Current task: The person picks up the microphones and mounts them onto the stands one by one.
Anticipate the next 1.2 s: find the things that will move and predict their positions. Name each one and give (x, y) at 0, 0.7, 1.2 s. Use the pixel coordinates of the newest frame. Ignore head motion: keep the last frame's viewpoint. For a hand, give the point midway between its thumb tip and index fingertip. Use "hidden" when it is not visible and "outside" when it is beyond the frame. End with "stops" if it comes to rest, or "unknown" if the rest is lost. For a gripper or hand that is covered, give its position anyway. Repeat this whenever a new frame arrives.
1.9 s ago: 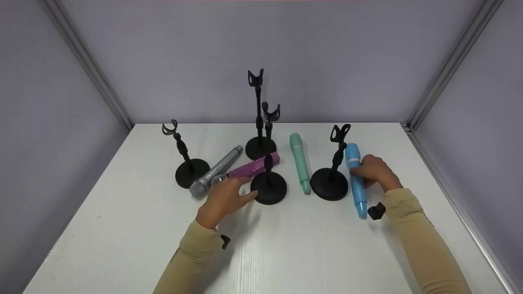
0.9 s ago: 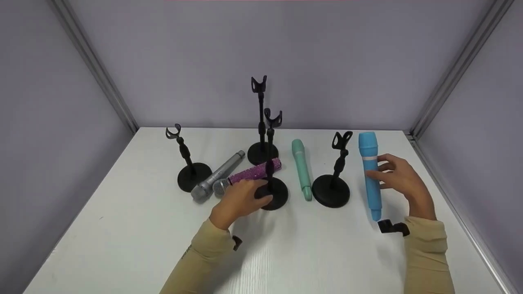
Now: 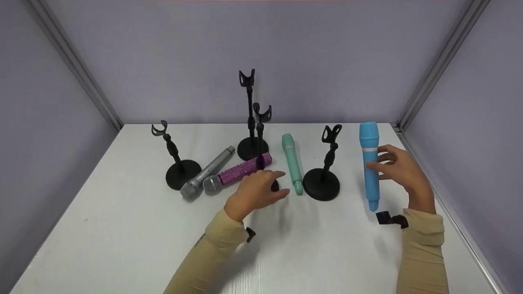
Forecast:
left hand: (286, 184) (307, 173) (318, 171)

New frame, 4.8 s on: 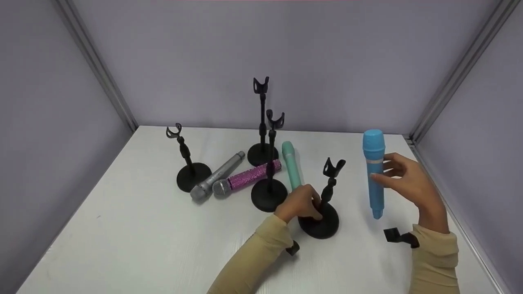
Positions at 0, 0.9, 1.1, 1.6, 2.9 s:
blue microphone: (375, 172) (370, 169) (370, 169) (370, 167) (359, 148)
right hand: (373, 167) (368, 165) (369, 165) (369, 164) (357, 145)

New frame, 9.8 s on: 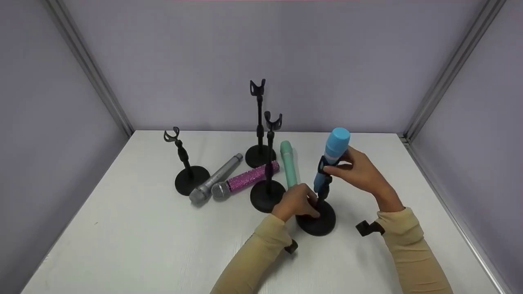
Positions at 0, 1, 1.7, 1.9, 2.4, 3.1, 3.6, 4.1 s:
right hand: (326, 160) (332, 181) (321, 188) stops

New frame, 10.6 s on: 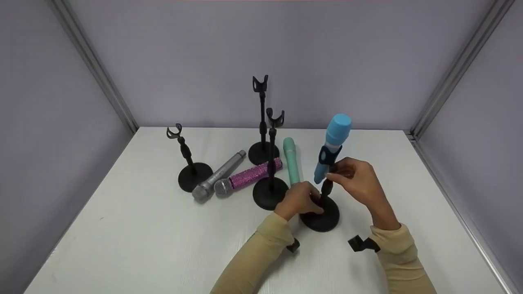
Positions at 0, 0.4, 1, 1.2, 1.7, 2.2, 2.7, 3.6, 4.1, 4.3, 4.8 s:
blue microphone: (333, 147) (334, 143) (340, 132) (341, 130) stops
left hand: (320, 207) (320, 207) (321, 207) (321, 206) (321, 206) (321, 206) (321, 206) (321, 206) (327, 197) (332, 192) (331, 189)
right hand: (329, 173) (329, 169) (334, 159) stops

